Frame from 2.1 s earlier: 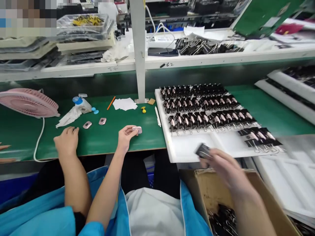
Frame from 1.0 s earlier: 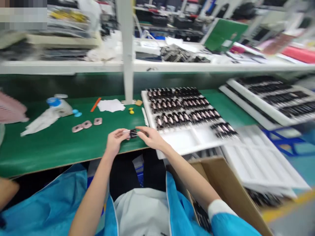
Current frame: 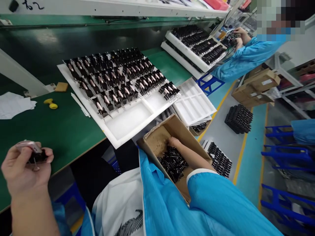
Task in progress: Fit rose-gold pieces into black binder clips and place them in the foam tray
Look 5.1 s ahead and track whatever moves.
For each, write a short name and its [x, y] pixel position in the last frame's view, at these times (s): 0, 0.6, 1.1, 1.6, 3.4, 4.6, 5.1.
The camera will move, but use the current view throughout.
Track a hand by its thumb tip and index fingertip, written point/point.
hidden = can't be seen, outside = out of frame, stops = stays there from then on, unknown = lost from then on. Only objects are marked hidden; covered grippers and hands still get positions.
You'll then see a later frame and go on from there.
rose-gold piece: [29, 146] [35, 145] [51, 145] [46, 159] [170, 99] hidden hidden
black binder clip: [37, 156] [42, 156] [52, 155] [35, 169] [168, 103] hidden hidden
black binder clip: hidden [168, 138] [128, 126] [65, 146] [173, 94] hidden hidden
rose-gold piece: outside outside outside outside outside hidden [56, 144]
left hand: [42, 145]/[34, 147] [47, 145]/[36, 146] [52, 146]/[48, 140] [43, 162]/[48, 149] outside unknown
right hand: [167, 144]/[168, 143] [167, 137]/[170, 140] [135, 129]/[134, 131] [59, 139]/[73, 141] [168, 99]/[168, 99] [171, 143]/[176, 145] [177, 149]/[178, 151]

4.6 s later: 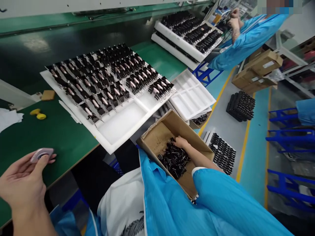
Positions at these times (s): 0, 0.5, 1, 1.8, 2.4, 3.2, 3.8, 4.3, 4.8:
rose-gold piece: hidden [43, 159] [26, 171] [22, 178] [30, 175] hidden hidden [14, 170] [32, 173]
black binder clip: hidden [178, 146] [126, 141] [44, 158] [49, 161] hidden hidden [31, 177] [38, 180]
black binder clip: hidden hidden hidden hidden hidden hidden [170, 138] [157, 140] [59, 184]
right hand: [171, 139]/[176, 141] [177, 145]/[178, 147] [118, 135]/[124, 135] [37, 148]/[51, 149] [45, 152]/[58, 148] [163, 140]/[164, 142] [172, 139]/[172, 138] [157, 142]/[163, 142] [61, 184]/[73, 174]

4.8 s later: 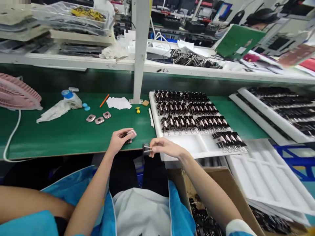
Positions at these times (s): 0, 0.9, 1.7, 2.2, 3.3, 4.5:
rose-gold piece: [131, 134] [130, 138] [132, 138] [189, 138] hidden hidden
black binder clip: [128, 139] [124, 139] [125, 138] [185, 132] hidden hidden
black binder clip: [146, 149] [139, 136] [137, 138] [192, 145] hidden hidden
rose-gold piece: [107, 115] [107, 115] [107, 115] [105, 113] [136, 130] [131, 130]
left hand: [133, 134]/[133, 130] [131, 137]/[133, 132] [135, 139]/[136, 136] [112, 113]/[105, 110] [146, 139]/[140, 128] [132, 129]/[131, 127]
right hand: [152, 150]/[151, 150] [142, 134]/[140, 134] [141, 137]/[139, 135] [193, 142]/[192, 141] [221, 190]/[221, 188] [149, 133]/[148, 134]

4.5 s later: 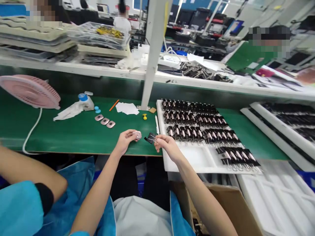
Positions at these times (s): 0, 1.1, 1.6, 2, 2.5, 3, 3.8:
rose-gold piece: [137, 135] [136, 134] [136, 133] [136, 133] [137, 133] [137, 139] [139, 144]
black binder clip: [150, 138] [140, 136] [138, 138] [137, 139] [135, 141] stops
black binder clip: hidden hidden hidden [211, 212] [196, 170] [148, 141] [145, 146]
right hand: [155, 140]/[154, 141] [160, 145]/[158, 136] [214, 210]/[216, 211] [211, 209]/[214, 214] [209, 176]/[203, 173] [152, 137]/[149, 140] [143, 145]/[142, 141]

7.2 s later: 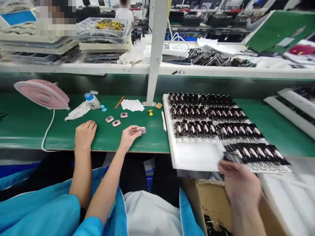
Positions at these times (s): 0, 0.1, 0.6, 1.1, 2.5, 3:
black binder clip: [230, 159] [199, 144] [157, 136] [153, 137] [134, 135] [138, 140]
right hand: [235, 166]/[227, 168] [198, 149]/[196, 151] [154, 134]/[155, 137] [152, 137]/[148, 137] unknown

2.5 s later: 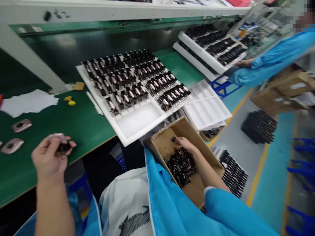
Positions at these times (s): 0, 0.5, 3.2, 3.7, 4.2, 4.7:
rose-gold piece: [57, 138] [85, 136] [157, 108] stops
black binder clip: [62, 147] [83, 144] [154, 104] stops
black binder clip: hidden [109, 133] [160, 112] stops
rose-gold piece: [22, 125] [22, 125] [73, 132] [71, 135] [57, 143] [54, 146]
black binder clip: hidden hidden hidden [183, 145] [157, 129] [68, 143]
left hand: [70, 137]/[66, 138] [70, 145]/[74, 141] [80, 134]/[70, 128] [78, 136]/[71, 132] [67, 142]/[66, 137] [62, 145]/[63, 138]

